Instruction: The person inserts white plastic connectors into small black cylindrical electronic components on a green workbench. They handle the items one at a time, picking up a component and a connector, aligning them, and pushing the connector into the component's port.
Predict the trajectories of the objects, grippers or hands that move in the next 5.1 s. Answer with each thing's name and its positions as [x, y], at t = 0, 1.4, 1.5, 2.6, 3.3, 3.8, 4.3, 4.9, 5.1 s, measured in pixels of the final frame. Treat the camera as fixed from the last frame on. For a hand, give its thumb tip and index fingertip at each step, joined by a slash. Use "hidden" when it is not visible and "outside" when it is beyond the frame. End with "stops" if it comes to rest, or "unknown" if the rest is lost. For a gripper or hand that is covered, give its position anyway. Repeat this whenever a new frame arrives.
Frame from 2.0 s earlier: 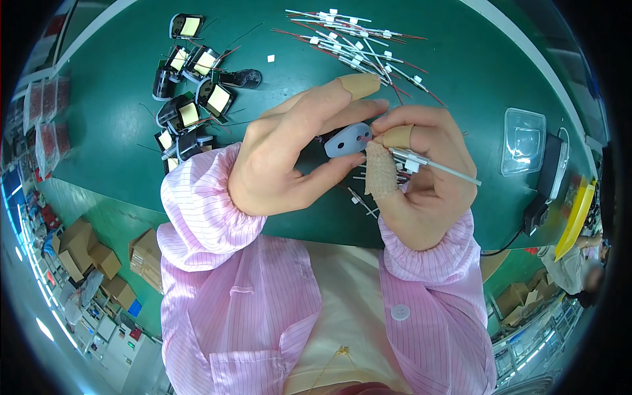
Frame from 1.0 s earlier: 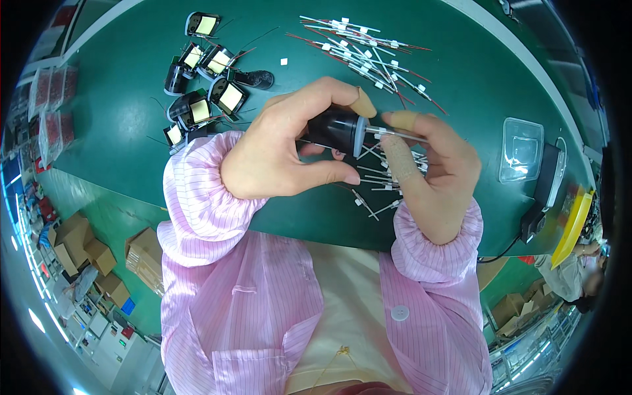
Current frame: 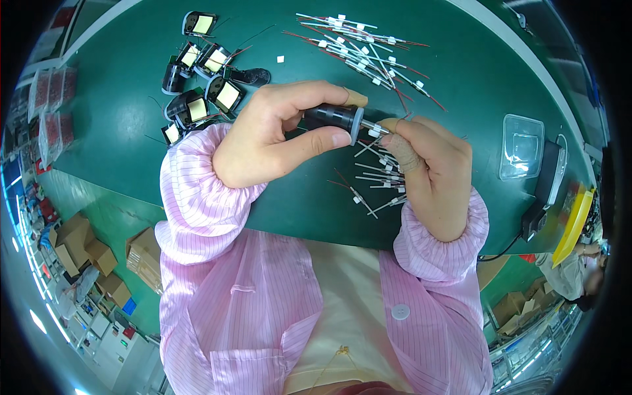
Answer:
black component with grey cap: [199, 24] [199, 24] [199, 24] [328, 86] [340, 127] [333, 125] [328, 115] [360, 126] [359, 140]
white connector with red wires: hidden hidden [382, 143] [418, 129] [385, 136] [406, 127] [411, 133] [468, 140] [461, 164]
left hand: [338, 141]/[358, 102] outside outside [331, 93]/[349, 69] [365, 147]/[372, 138] [356, 149]/[362, 149] [356, 145]/[364, 140] [362, 155]/[372, 95] [365, 163]/[370, 113]
right hand: [382, 141]/[387, 128] [374, 150]/[375, 129] [384, 149]/[384, 136] [429, 119]/[422, 112] [381, 135]/[390, 130] [413, 127]/[414, 113] [376, 143]/[378, 130] [430, 133]/[430, 124] [413, 151]/[419, 142]

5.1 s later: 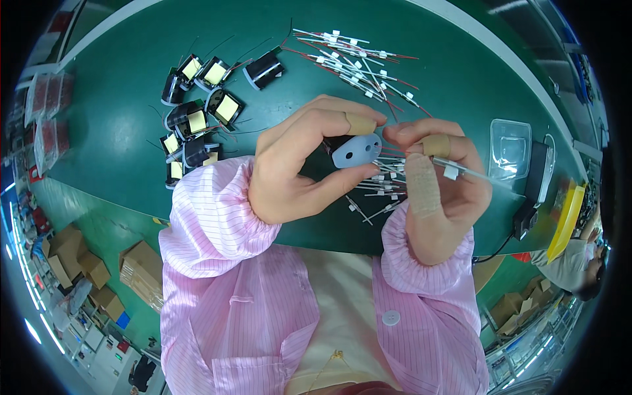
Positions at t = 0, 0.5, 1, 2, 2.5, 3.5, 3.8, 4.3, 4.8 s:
black component with grey cap: [354, 150] [353, 156] [351, 157] [350, 159] [351, 158] [351, 147] [349, 151] [338, 144] [341, 136]
white connector with red wires: [450, 167] [442, 186] [441, 184] [431, 185] [421, 182] [392, 158] [381, 147] [378, 152] [375, 143]
left hand: [360, 171]/[365, 124] [362, 177]/[367, 132] [366, 174]/[369, 130] [358, 172]/[368, 129] [358, 171]/[367, 130] [357, 164]/[371, 114] [355, 167]/[369, 118] [335, 161]/[355, 129] [342, 156]/[354, 129]
right hand: [405, 158]/[411, 149] [401, 169]/[407, 164] [401, 169]/[407, 160] [393, 166]/[400, 163] [391, 162]/[395, 152] [396, 161]/[393, 147] [383, 151]/[387, 140] [379, 156]/[383, 155] [375, 146]/[382, 153]

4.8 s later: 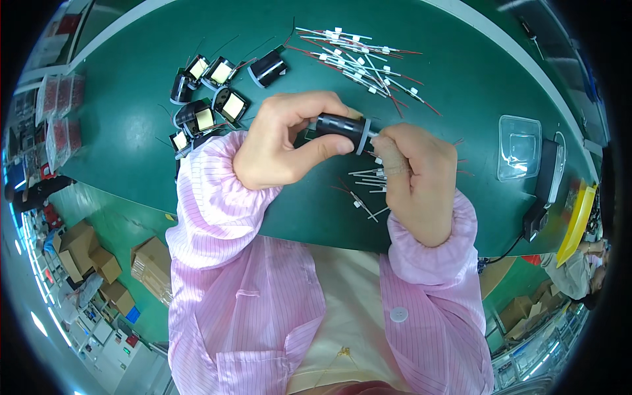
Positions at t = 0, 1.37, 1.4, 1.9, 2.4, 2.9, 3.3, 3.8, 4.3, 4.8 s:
black component with grey cap: [219, 72] hidden hidden [300, 94] [316, 124] [321, 127] [320, 106] [326, 105] [320, 100] [320, 125]
white connector with red wires: hidden [396, 139] [398, 139] [385, 146] [366, 156] [363, 157] [405, 136] [413, 150] [442, 129] [426, 134]
black component with grey cap: [268, 68] [304, 60] [307, 64] [299, 81] [293, 97] stops
left hand: [344, 151]/[355, 123] [277, 60]/[299, 30] [283, 64]/[305, 33] [301, 97]/[316, 71] [339, 164]/[336, 157] [336, 161]/[336, 161] [338, 145]/[341, 145] [346, 147]/[352, 143] [323, 117]/[338, 76] [338, 139]/[358, 126]
right hand: [376, 140]/[384, 147] [387, 141]/[398, 111] [388, 142]/[397, 112] [375, 156]/[377, 137] [361, 163]/[367, 152] [368, 167]/[377, 162] [368, 172]/[382, 121] [371, 153]/[374, 141] [390, 132]/[398, 119] [381, 135]/[386, 125]

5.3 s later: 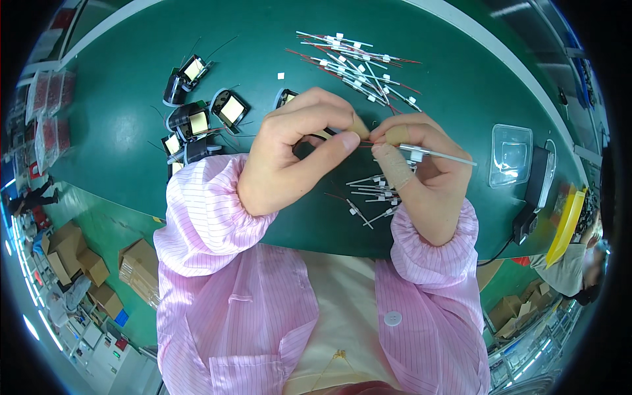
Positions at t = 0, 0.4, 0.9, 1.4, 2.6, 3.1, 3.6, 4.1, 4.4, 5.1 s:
black component with grey cap: [316, 140] [351, 151] [350, 156] [352, 158] [353, 157] [349, 146] [344, 153] [346, 150] [345, 142] hidden
white connector with red wires: [417, 152] [439, 163] [431, 181] [422, 181] [417, 181] [393, 156] [381, 151] [382, 158] [377, 146] hidden
left hand: [342, 145]/[357, 130] [356, 168]/[360, 127] [353, 174]/[359, 134] [354, 173]/[367, 138] [354, 177]/[367, 138] [359, 166]/[366, 120] [350, 176]/[365, 129] [348, 172]/[367, 139] [352, 159]/[355, 131] outside
right hand: [376, 151]/[383, 142] [391, 160]/[400, 151] [385, 171]/[397, 165] [387, 168]/[391, 161] [387, 165]/[393, 159] [390, 172]/[393, 144] [383, 161]/[385, 148] [384, 164]/[383, 160] [374, 154]/[380, 152] [392, 195]/[395, 158]

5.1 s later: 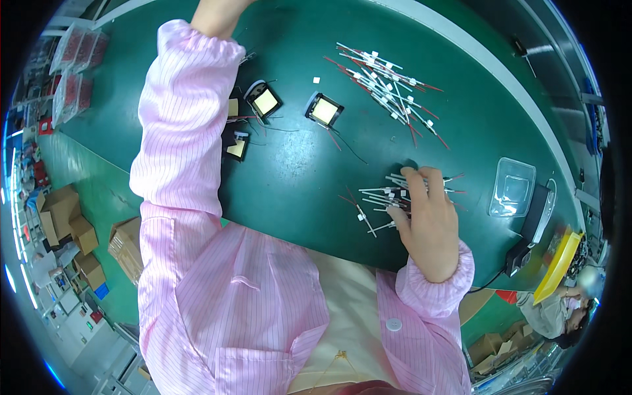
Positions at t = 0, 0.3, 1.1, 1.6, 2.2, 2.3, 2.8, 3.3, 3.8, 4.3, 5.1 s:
black component with grey cap: [220, 69] [220, 69] [276, 87] [358, 153] [352, 156] [351, 157] [347, 160] [361, 156] [373, 152] [393, 171] [388, 171]
white connector with red wires: hidden hidden [444, 187] [425, 172] [401, 187] [403, 187] [425, 179] [431, 186] [452, 177] [453, 197] [429, 208]
left hand: outside [216, 50]/[207, 33] [288, 84]/[302, 62] [359, 154]/[389, 157] [376, 193]/[382, 196] [376, 194]/[383, 198] [374, 180]/[381, 184] [366, 174]/[382, 173] [377, 162]/[398, 126] [388, 201]/[405, 153] [386, 201]/[397, 153]
right hand: [399, 208]/[408, 173] [409, 191]/[412, 181] [451, 172]/[453, 161] [444, 175]/[438, 169] [400, 187]/[401, 179] [405, 186]/[406, 179] [398, 186]/[406, 167] [398, 183]/[403, 174] [418, 169]/[424, 159] [420, 179]/[426, 173] [405, 185]/[420, 178]

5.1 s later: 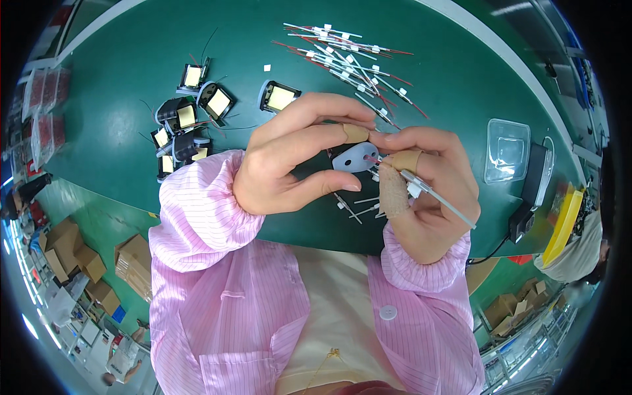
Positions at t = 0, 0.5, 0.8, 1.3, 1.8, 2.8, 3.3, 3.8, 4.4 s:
black component with grey cap: [353, 157] [352, 158] [355, 158] [348, 154] [340, 150] [354, 159] [304, 86] outside hidden
white connector with red wires: [416, 185] [406, 188] [399, 186] [407, 158] [391, 156] [384, 158] [297, 29] outside hidden
black component with grey cap: [193, 77] [193, 77] [193, 77] [193, 77] [193, 77] [193, 77] [193, 77] [189, 59] [186, 33]
left hand: [357, 190]/[362, 133] [356, 191]/[362, 134] [358, 195]/[367, 129] [349, 194]/[372, 130] [342, 180]/[370, 124] [352, 177]/[358, 154] [317, 104]/[316, 91] outside [174, 32]/[182, 21]
right hand: [377, 168]/[393, 159] [377, 166]/[391, 158] [374, 162]/[386, 156] [392, 174]/[400, 152] [387, 161]/[383, 143] [379, 163]/[380, 157] [386, 151]/[394, 122] [363, 149]/[366, 141] [426, 127]/[417, 123]

